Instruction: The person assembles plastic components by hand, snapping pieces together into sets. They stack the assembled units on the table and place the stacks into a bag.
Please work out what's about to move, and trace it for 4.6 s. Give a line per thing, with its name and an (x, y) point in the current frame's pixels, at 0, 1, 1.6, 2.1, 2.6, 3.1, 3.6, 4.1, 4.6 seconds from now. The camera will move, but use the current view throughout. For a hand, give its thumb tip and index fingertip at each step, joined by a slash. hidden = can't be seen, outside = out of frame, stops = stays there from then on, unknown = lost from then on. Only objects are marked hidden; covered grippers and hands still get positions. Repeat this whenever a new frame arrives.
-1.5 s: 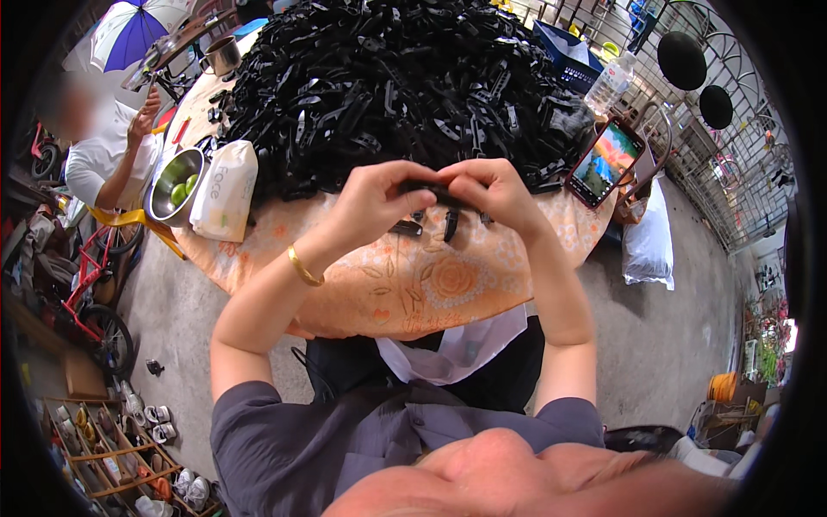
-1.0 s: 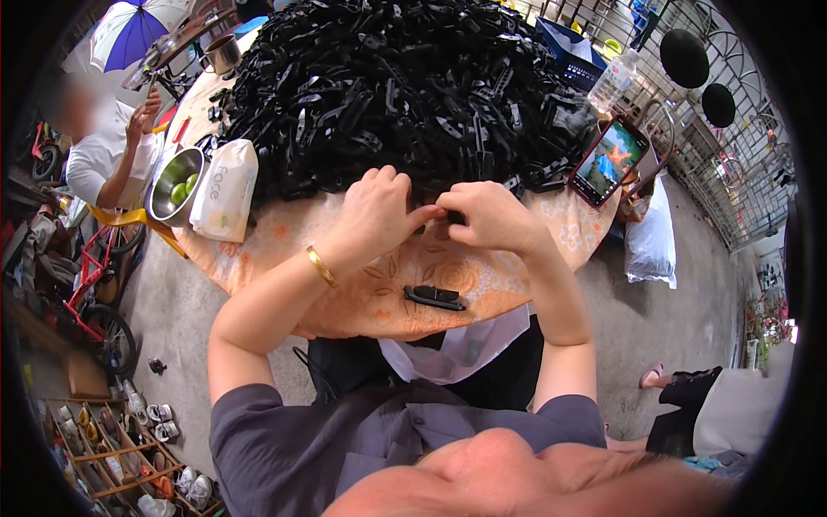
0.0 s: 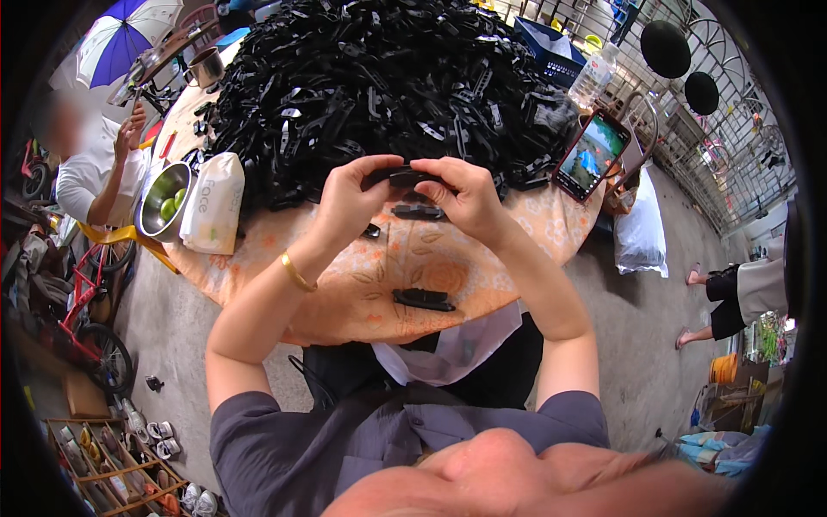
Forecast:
black plastic clip: (403, 177) (431, 239) (424, 282) stops
black plastic clip: hidden hidden (432, 210) (421, 187) (410, 195) (408, 187) (411, 183) (429, 259) (427, 263)
left hand: (385, 184)/(395, 162) (420, 244)/(431, 223) (415, 222)/(416, 206) (399, 190)/(395, 185) (416, 209)/(423, 196) (407, 186)/(412, 174) (406, 195)/(409, 163) (429, 246)/(427, 237) (387, 197)/(390, 184)
right hand: (418, 191)/(412, 167) (462, 157)/(462, 160) (452, 215)/(449, 197) (451, 194)/(447, 183) (444, 169)/(430, 148) (425, 196)/(411, 176) (421, 206)/(416, 174) (449, 190)/(467, 178) (461, 182)/(458, 163)

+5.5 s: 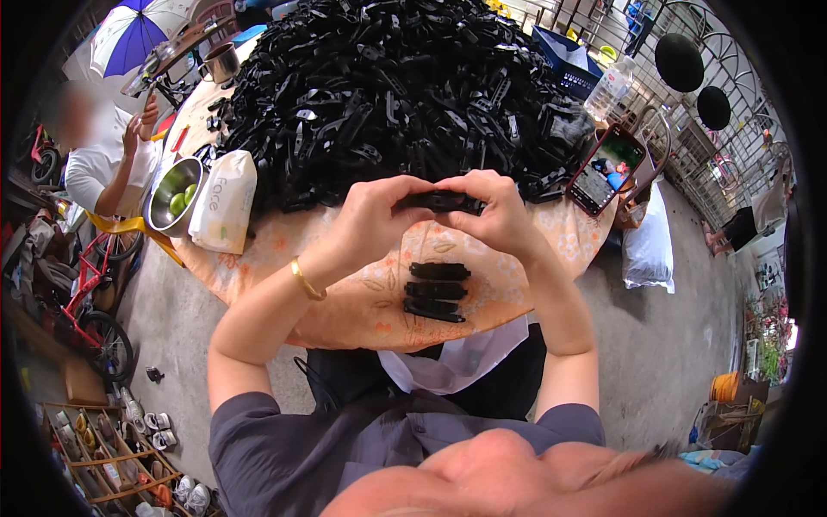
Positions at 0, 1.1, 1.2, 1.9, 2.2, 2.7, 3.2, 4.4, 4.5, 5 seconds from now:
black plastic clip: (437, 200) (452, 260) stops
black plastic clip: hidden (411, 170) (415, 172) (422, 187) (438, 193) (452, 270) stops
black plastic clip: hidden hidden hidden hidden hidden hidden (416, 167) (424, 185) (430, 184) (444, 222)
left hand: (420, 213)/(425, 186) (396, 167)/(391, 150) (402, 172)/(399, 154) (421, 198)/(417, 171) (418, 204)/(426, 176) (438, 265)/(445, 241) (406, 180)/(412, 161) (423, 204)/(422, 171) (420, 204)/(419, 172) (433, 238)/(441, 215)
right hand: (442, 220)/(438, 187) (436, 200)/(427, 172) (436, 199)/(428, 171) (436, 201)/(433, 176) (439, 212)/(443, 182) (490, 223)/(476, 214) (445, 196)/(451, 188) (441, 193)/(451, 185) (439, 193)/(454, 174) (463, 227)/(459, 197)

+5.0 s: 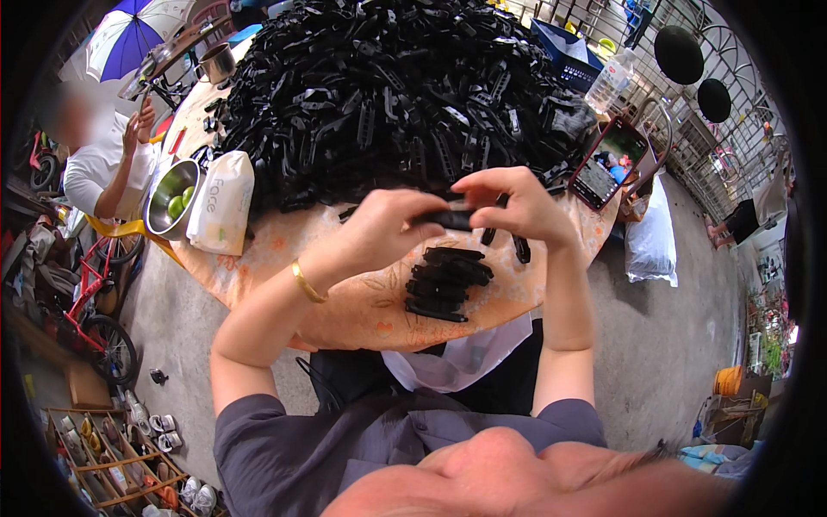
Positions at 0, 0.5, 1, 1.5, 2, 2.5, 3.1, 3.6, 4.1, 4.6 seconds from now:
black plastic clip: (448, 218) (484, 289) stops
black plastic clip: hidden (472, 208) (453, 199) (449, 195) (438, 192) (448, 246) stops
black plastic clip: hidden hidden hidden hidden hidden hidden (424, 197) (413, 173) (422, 174) (432, 180)
left hand: (437, 234)/(445, 211) (430, 216)/(430, 201) (417, 208)/(428, 189) (431, 200)/(434, 181) (425, 204)/(432, 169) (440, 245)/(442, 232) (436, 210)/(437, 176) (397, 156)/(413, 160) (400, 153)/(417, 163) (422, 190)/(423, 156)
right hand: (468, 223)/(464, 192) (478, 218)/(472, 201) (448, 208)/(447, 187) (445, 205)/(445, 183) (447, 212)/(448, 178) (506, 235)/(515, 213) (444, 198)/(442, 191) (435, 172)/(429, 157) (433, 178)/(430, 159) (435, 202)/(430, 159)

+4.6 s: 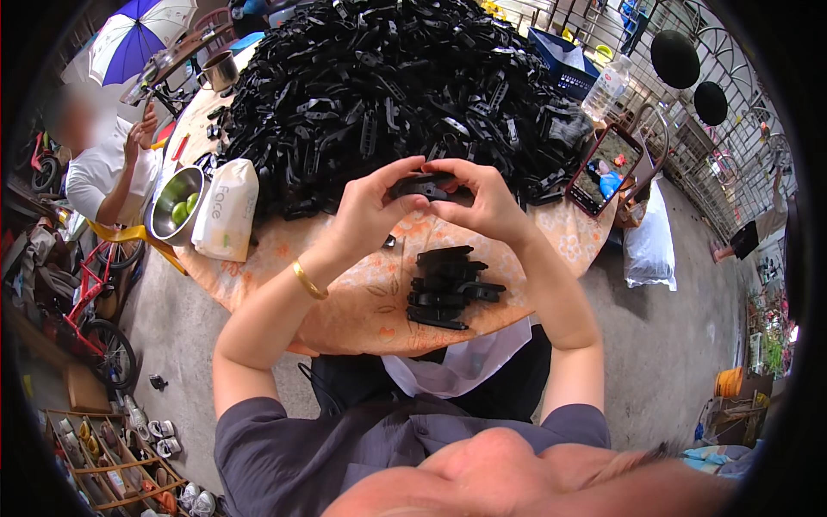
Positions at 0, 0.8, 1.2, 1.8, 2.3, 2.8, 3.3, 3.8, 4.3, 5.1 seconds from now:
black plastic clip: (429, 189) (441, 235) (441, 235) (441, 235) (441, 235) hidden hidden hidden hidden hidden
black plastic clip: hidden (446, 183) (421, 176) (419, 179) (430, 194) (450, 247) (454, 246) (454, 246) (454, 246) hidden
black plastic clip: hidden hidden hidden hidden hidden (444, 196) (425, 192) (415, 202) (417, 194) (403, 182)
left hand: (420, 198)/(420, 165) (431, 226)/(424, 214) (410, 194)/(406, 165) (411, 191)/(412, 170) (414, 205)/(421, 179) (442, 259)/(450, 240) (420, 205)/(423, 170) (403, 214)/(405, 194) (408, 193)/(404, 171) (387, 169)/(394, 163)
right hand: (432, 210)/(427, 168) (441, 188)/(445, 172) (436, 182)/(434, 165) (430, 195)/(424, 174) (431, 211)/(431, 182) (466, 182)/(452, 170) (435, 205)/(433, 180) (472, 147)/(475, 137) (463, 159)/(458, 148) (448, 227)/(428, 224)

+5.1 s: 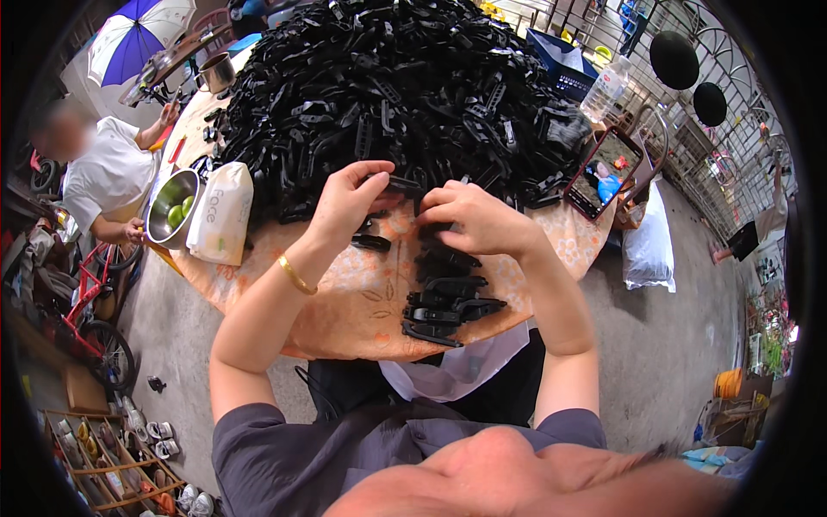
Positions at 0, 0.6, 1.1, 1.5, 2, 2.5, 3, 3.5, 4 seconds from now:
black plastic clip: (401, 185) (406, 179) (409, 208) (409, 178) (415, 170) (408, 177) (428, 189) (448, 254) (448, 256)
small black plastic piece: hidden (432, 209) (388, 294) (413, 233) (442, 164) hidden hidden hidden hidden
left hand: (384, 173)/(392, 166) (385, 171)/(395, 165) (403, 190)/(418, 192) (384, 162)/(398, 162) (390, 169)/(404, 160) (411, 191)/(405, 162) (414, 203)/(414, 165) (440, 253)/(447, 241) (413, 214)/(423, 201)
right hand: (446, 231)/(425, 227) (443, 214)/(433, 202) (431, 193)/(426, 188) (381, 323)/(383, 298) (436, 164)/(435, 153) (422, 175)/(425, 174) (436, 200)/(437, 176) (459, 231)/(462, 220) (497, 137)/(506, 132)

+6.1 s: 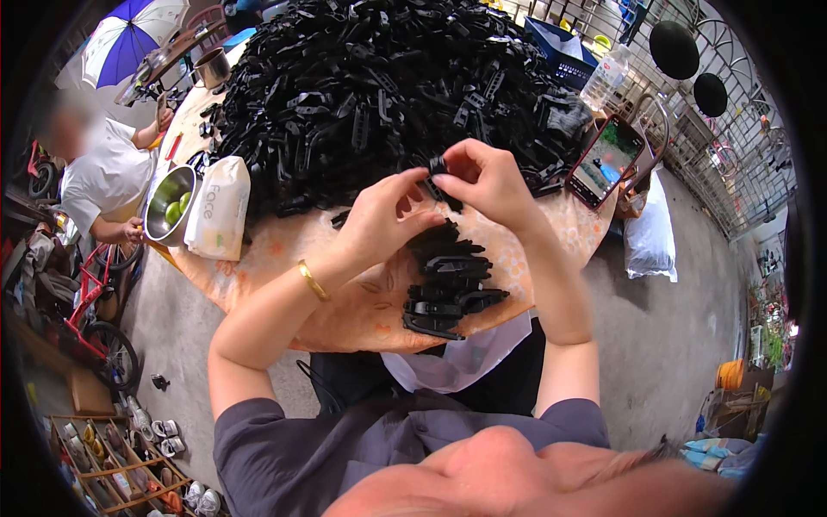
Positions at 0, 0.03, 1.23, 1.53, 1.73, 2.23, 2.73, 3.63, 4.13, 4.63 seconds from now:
black plastic clip: (437, 178) (436, 176) (405, 177) (415, 173) (419, 184) (446, 235) (431, 234) stops
black plastic clip: hidden hidden hidden hidden hidden hidden hidden (413, 179) (415, 182) (430, 188)
left hand: (432, 217)/(428, 186) (436, 217)/(429, 182) (408, 190)/(409, 161) (411, 187)/(408, 164) (412, 193)/(411, 167) (439, 242)/(451, 222) (408, 211)/(429, 186) (397, 164)/(403, 170) (417, 196)/(418, 173) (421, 209)/(430, 176)
right hand: (444, 195)/(449, 179) (435, 188)/(441, 172) (426, 190)/(418, 172) (427, 185)/(426, 156) (427, 200)/(429, 165) (488, 174)/(502, 161) (462, 203)/(468, 188) (430, 194)/(417, 179) (435, 188)/(433, 164) (447, 186)/(441, 166)

